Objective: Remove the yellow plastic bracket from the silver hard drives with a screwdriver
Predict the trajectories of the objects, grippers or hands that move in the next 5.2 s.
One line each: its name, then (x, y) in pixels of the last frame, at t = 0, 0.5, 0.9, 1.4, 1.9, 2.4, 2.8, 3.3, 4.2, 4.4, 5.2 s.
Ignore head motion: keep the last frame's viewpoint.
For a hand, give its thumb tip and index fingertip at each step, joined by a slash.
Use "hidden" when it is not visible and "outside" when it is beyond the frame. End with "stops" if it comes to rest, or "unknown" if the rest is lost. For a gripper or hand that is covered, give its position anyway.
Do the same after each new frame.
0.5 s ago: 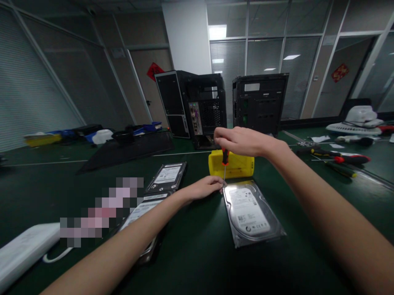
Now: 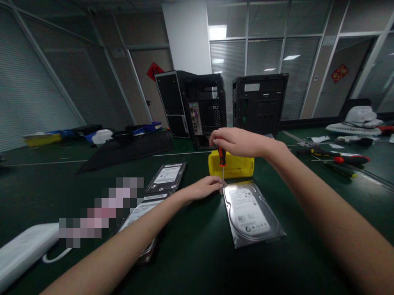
right hand: (214, 142)/(214, 149) (211, 141)/(213, 153) (211, 147)/(209, 152) (208, 146)/(214, 154) (211, 146)/(211, 149) (211, 147)/(213, 149) (214, 142)/(214, 144) (214, 143)/(213, 147) (219, 142)/(219, 145) (216, 144)/(214, 147) (214, 149)/(204, 146)

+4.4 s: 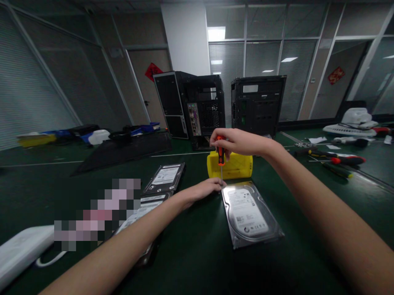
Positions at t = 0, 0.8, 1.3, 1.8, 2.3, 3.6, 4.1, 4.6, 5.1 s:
right hand: (215, 145)/(213, 148) (213, 150)/(203, 147) (215, 148)/(207, 146) (216, 147)/(209, 145) (216, 146)/(209, 145) (216, 146)/(209, 145) (216, 146)/(210, 146) (213, 150)/(210, 148) (214, 137)/(208, 146)

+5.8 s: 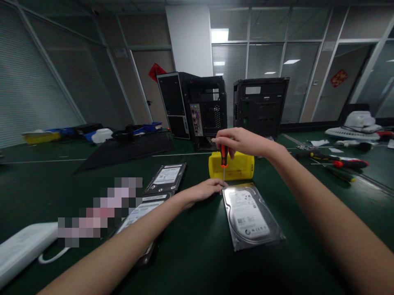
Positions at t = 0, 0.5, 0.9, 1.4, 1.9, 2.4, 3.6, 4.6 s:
right hand: (216, 143)/(220, 151) (219, 142)/(224, 152) (217, 143)/(220, 151) (217, 144)/(220, 152) (217, 145)/(220, 152) (217, 144)/(221, 151) (213, 150)/(215, 152) (212, 148)/(208, 153)

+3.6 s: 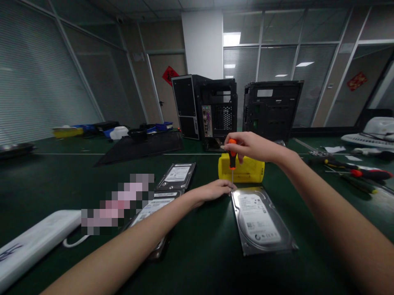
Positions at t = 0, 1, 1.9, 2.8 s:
right hand: (225, 150)/(226, 152) (225, 148)/(220, 153) (228, 147)/(226, 152) (229, 142)/(228, 152)

